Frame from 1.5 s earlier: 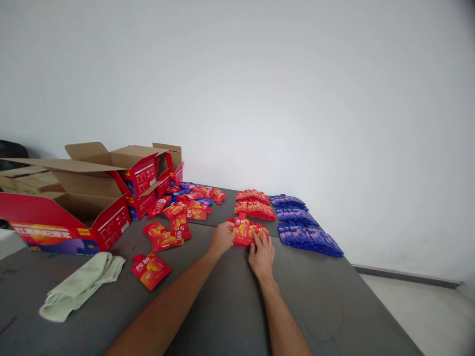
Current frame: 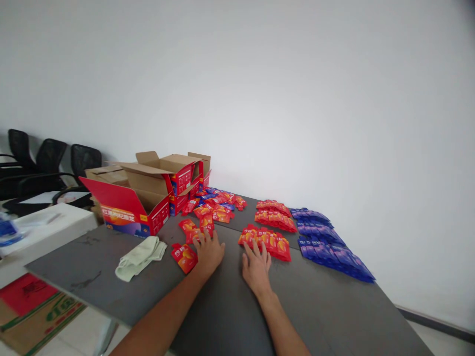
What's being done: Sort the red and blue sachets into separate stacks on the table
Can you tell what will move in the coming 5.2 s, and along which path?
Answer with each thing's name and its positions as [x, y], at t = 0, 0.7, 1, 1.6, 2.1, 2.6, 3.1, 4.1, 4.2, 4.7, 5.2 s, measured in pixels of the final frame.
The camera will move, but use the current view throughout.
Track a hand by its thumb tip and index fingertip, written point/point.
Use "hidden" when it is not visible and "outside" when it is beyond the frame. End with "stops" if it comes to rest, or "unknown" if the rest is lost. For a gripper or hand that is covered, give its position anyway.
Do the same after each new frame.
red sachet: [196, 236] [206, 246] [231, 247] [249, 258] [245, 259] [256, 250] [257, 238] [257, 238] [257, 238] hidden hidden
red sachet: [184, 257] [184, 257] [184, 257] [184, 257] [184, 257] [184, 257] [184, 257] [184, 257] [184, 257] [184, 257] [177, 250]
left hand: [222, 245]/[215, 232] [226, 245]/[223, 239] [235, 239]/[234, 238] [251, 239]/[249, 244] [248, 238]/[246, 243] [253, 255]/[250, 246] [249, 239]/[253, 232] [254, 245]/[259, 238] [255, 245]/[259, 239] [238, 251]/[242, 238] [204, 253]/[200, 243]
right hand: [248, 256]/[246, 243] [251, 256]/[248, 246] [252, 252]/[249, 244] [257, 246]/[254, 252] [254, 247]/[253, 256] [265, 245]/[262, 248] [266, 252]/[265, 240] [263, 253]/[265, 242] [264, 253]/[265, 241] [247, 255]/[246, 241] [211, 259]/[210, 247]

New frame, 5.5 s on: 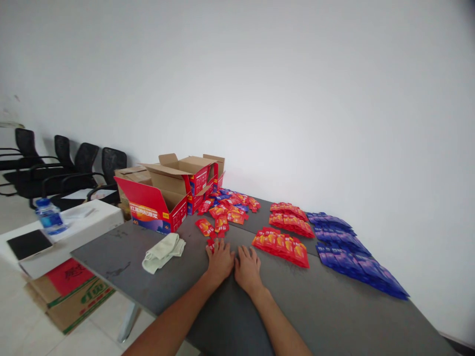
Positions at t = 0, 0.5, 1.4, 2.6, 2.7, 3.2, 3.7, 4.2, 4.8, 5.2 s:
red sachet: [213, 244] [224, 249] [249, 259] [257, 261] [258, 261] [258, 244] [284, 238] [293, 243] hidden hidden
left hand: [231, 253]/[229, 246] [242, 245]/[245, 239] [253, 244]/[252, 245] [259, 246]/[256, 251] [259, 245]/[257, 250] [262, 255]/[257, 246] [281, 249]/[283, 236] [292, 254]/[292, 245] [271, 248]/[273, 238] [239, 239]/[239, 228]
right hand: [239, 260]/[238, 249] [246, 267]/[245, 249] [256, 248]/[258, 243] [266, 245]/[264, 251] [266, 245]/[265, 253] [262, 247]/[263, 249] [290, 249]/[291, 242] [297, 256]/[296, 248] [277, 250]/[277, 239] [250, 244]/[247, 233]

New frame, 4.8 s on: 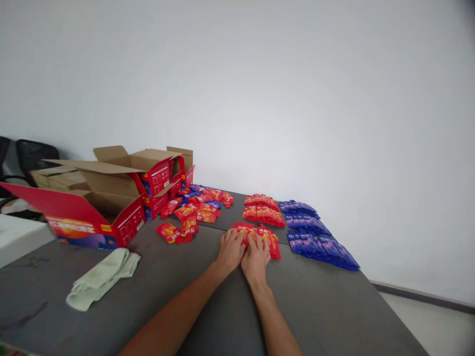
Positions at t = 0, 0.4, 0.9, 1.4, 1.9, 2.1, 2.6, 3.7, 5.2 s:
red sachet: [189, 225] [189, 225] [195, 229] [227, 240] [246, 252] [240, 257] [235, 274] [229, 274] [229, 256]
left hand: [242, 246]/[245, 235] [209, 242]/[208, 229] [198, 241]/[198, 235] [218, 251]/[222, 234] [228, 254]/[228, 248] [225, 251]/[224, 247] [231, 253]/[228, 249] [228, 249]/[224, 255] [227, 249]/[227, 241]
right hand: [249, 248]/[249, 236] [219, 246]/[217, 233] [216, 251]/[212, 239] [233, 246]/[242, 233] [251, 252]/[253, 250] [247, 253]/[246, 252] [234, 262]/[236, 271] [234, 256]/[233, 267] [240, 254]/[236, 249]

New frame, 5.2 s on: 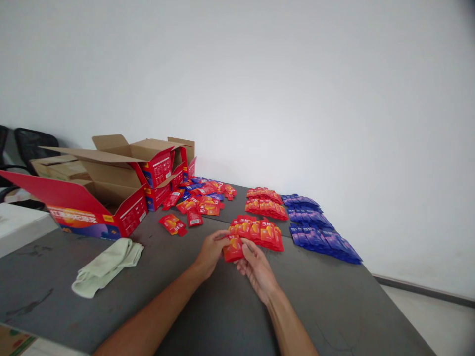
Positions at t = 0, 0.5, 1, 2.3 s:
left hand: [231, 241]/[231, 233] [229, 239]/[232, 239] [227, 237]/[230, 235] [230, 256]/[230, 261]
right hand: [245, 247]/[241, 241] [242, 249]/[238, 242] [248, 247]/[244, 245] [240, 254]/[233, 258]

